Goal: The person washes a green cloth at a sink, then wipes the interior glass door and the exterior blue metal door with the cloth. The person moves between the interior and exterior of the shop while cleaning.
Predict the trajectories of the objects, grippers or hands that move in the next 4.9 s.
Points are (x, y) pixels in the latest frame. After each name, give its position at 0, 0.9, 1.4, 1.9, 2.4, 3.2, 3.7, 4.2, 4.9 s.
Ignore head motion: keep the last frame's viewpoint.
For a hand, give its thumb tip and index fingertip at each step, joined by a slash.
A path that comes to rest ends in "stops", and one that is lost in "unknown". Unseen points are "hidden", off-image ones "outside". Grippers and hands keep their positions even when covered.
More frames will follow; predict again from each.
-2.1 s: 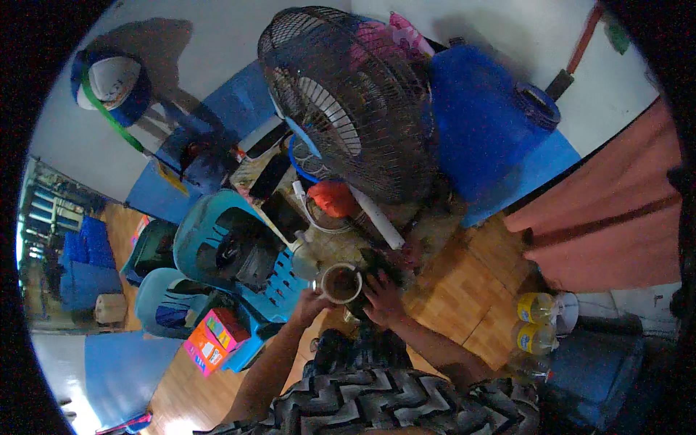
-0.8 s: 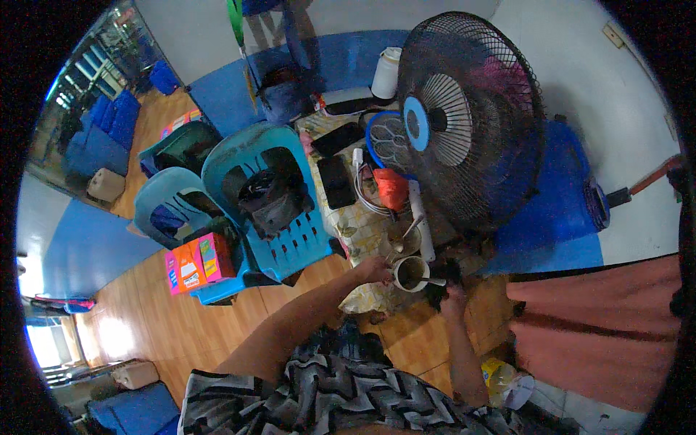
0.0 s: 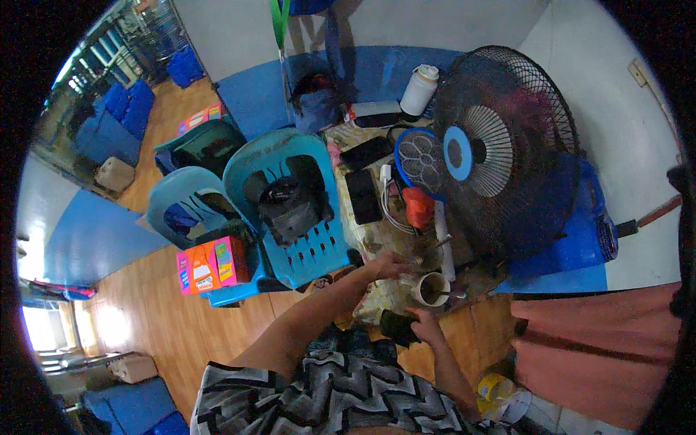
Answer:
green cloth: (399, 327) (339, 287) (382, 173) (370, 144) (341, 157) (374, 251) (381, 266) (363, 178) (401, 316)
black smartphone: (367, 152) (374, 153) (354, 153) (268, 207) (292, 174) (360, 143) stops
black smartphone: (363, 196) (363, 196) (363, 196) (363, 196) (363, 196) (363, 196) (366, 208) (302, 188) (363, 200)
left hand: (413, 270)/(410, 270) (376, 175)/(365, 148) (355, 170)/(347, 155) (268, 234)/(262, 217) (296, 201)/(287, 177) (360, 173)/(364, 146) (358, 209)/(383, 200) (285, 207)/(304, 181) (358, 195)/(376, 188)
right hand: (414, 323)/(405, 308) (356, 283)/(346, 275) (395, 186)/(391, 163) (350, 148)/(359, 134) (340, 171)/(342, 157) (364, 266)/(364, 240) (368, 282)/(375, 261) (353, 184)/(358, 164) (390, 332)/(401, 312)

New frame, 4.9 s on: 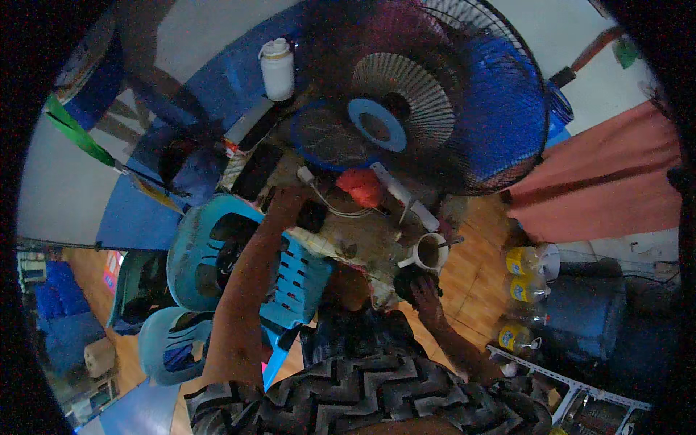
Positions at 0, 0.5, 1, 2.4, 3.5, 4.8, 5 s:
green cloth: (414, 284) (449, 229) (449, 223) outside outside outside outside
left hand: (294, 210)/(305, 192) (283, 246)/(275, 222) (331, 414)/(324, 411) outside outside outside outside
right hand: (416, 302)/(412, 282) (457, 228)/(454, 217) (448, 235)/(451, 224) outside outside outside outside

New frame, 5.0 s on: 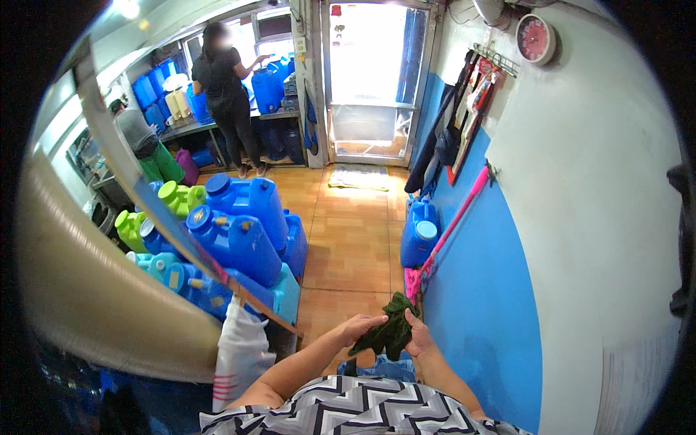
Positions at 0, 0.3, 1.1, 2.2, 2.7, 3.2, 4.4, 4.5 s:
green cloth: (388, 328) (393, 271) (362, 193) (309, 128) (273, 132) (235, 135) (161, 152) (162, 152)
left hand: (385, 319)/(387, 326) (386, 275)/(387, 282) (353, 176)/(352, 178) (309, 119)/(305, 121) (264, 134)/(260, 134) (231, 128)/(227, 130) (173, 166)/(171, 172) (171, 165)/(170, 170)
right hand: (409, 307)/(393, 307) (407, 246)/(393, 255) (376, 201)/(375, 202) (313, 129)/(305, 138) (282, 129)/(280, 131) (236, 142)/(234, 148) (162, 150)/(160, 151) (162, 150)/(160, 152)

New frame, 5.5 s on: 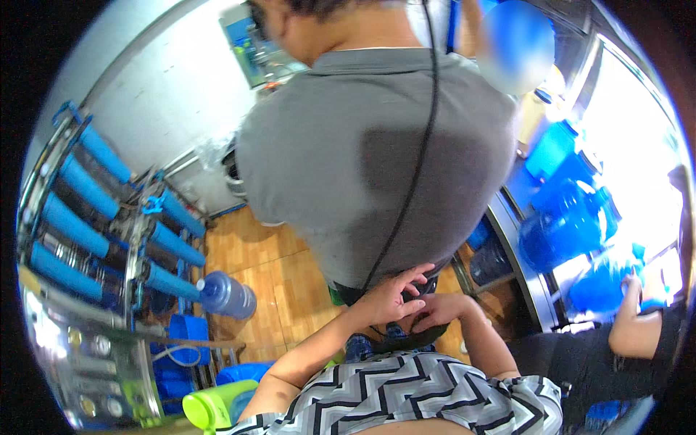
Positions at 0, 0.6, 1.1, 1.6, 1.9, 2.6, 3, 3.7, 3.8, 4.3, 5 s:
green cloth: (411, 336) (483, 205) (423, 95) (405, 91) (384, 107) (335, 97) (328, 96) (329, 99) (326, 99) (351, 130) (330, 109)
left hand: (421, 307)/(428, 265) (401, 251)/(377, 222) (315, 162)/(315, 148) (325, 173)/(318, 161) (340, 126)/(329, 109) (283, 103)/(279, 98) (271, 94)/(269, 92) (315, 80)/(314, 80) (306, 81)/(307, 80) (327, 108)/(333, 113) (322, 87)/(325, 89)
right hand: (413, 331)/(409, 326) (490, 167)/(487, 169) (444, 63)/(427, 63) (407, 59)/(395, 60) (365, 70)/(357, 74) (323, 83)/(319, 84) (322, 87)/(315, 82) (336, 108)/(332, 104) (337, 104)/(336, 103) (327, 100)/(330, 106) (333, 112)/(328, 124)

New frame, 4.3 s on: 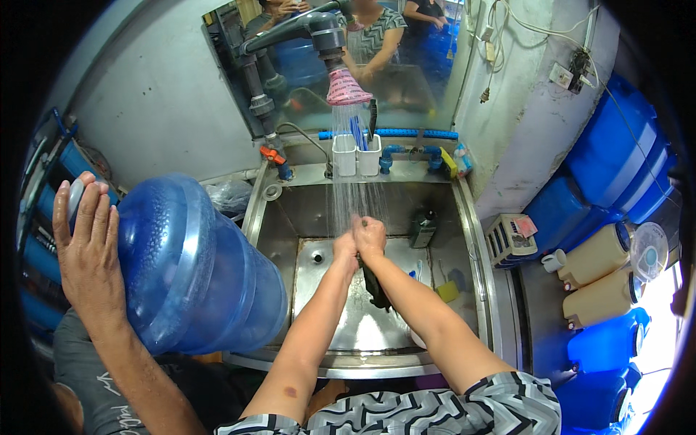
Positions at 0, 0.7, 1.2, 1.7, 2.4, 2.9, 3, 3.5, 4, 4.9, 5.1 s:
green cloth: (373, 277) (349, 236) (334, 255) (351, 246) (354, 245) (334, 243) (343, 232) (356, 251) (348, 259) (365, 250) (341, 244)
left hand: (348, 222)/(357, 228) (341, 204)/(346, 205) (334, 244)/(343, 249) (344, 234)/(344, 234) (344, 232)/(350, 234) (330, 224)/(349, 226) (333, 224)/(347, 225) (348, 234)/(351, 231) (332, 242)/(325, 238) (355, 243)/(356, 231) (324, 232)/(339, 229)
right hand: (347, 219)/(352, 225) (355, 234)/(344, 242) (329, 256)/(332, 255) (351, 220)/(349, 229) (352, 212)/(360, 219) (329, 241)/(333, 240) (336, 231)/(341, 229) (356, 242)/(342, 215) (351, 236)/(355, 215) (370, 231)/(361, 240) (350, 226)/(347, 227)

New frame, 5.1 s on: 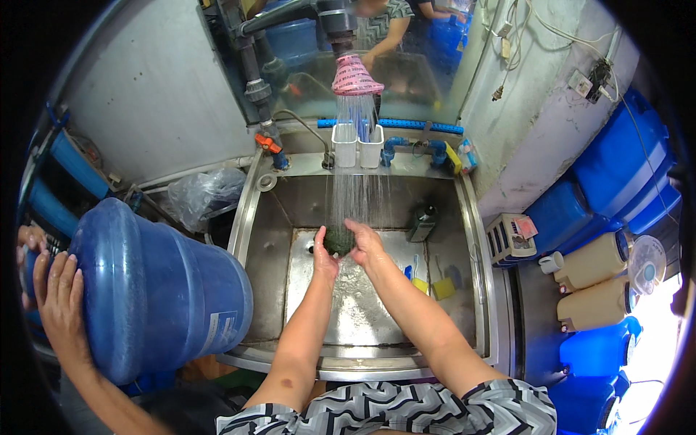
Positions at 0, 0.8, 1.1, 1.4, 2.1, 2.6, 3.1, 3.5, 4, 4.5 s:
green cloth: (338, 239) (338, 238) (347, 248) (349, 276) (353, 331) (392, 287) (372, 315) (361, 329) (367, 304) (394, 419)
left hand: (321, 227)/(336, 224) (328, 225)/(331, 222) (330, 235)/(332, 229) (361, 245)/(364, 256) (407, 308)/(397, 315) (391, 263)/(404, 257) (402, 302)/(403, 300) (388, 310)/(388, 307) (382, 286)/(382, 291) (398, 419)/(400, 413)
right hand: (348, 220)/(344, 221) (334, 216)/(339, 213) (354, 229)/(356, 227) (352, 292)/(349, 290) (362, 345)/(360, 341) (405, 276)/(401, 276) (359, 331)/(362, 326) (351, 332)/(349, 328) (363, 343)/(353, 338) (413, 416)/(404, 397)

